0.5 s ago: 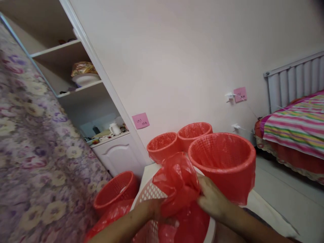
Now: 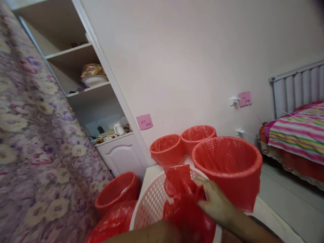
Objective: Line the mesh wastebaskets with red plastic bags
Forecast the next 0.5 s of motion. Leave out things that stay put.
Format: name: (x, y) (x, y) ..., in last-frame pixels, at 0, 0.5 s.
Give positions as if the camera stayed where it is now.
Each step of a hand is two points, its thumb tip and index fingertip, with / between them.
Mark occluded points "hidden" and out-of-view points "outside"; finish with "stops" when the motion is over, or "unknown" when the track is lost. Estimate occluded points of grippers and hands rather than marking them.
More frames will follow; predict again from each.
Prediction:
red plastic bag: (185, 206) (186, 198)
right hand: (197, 199)/(189, 195) (192, 196)/(189, 184)

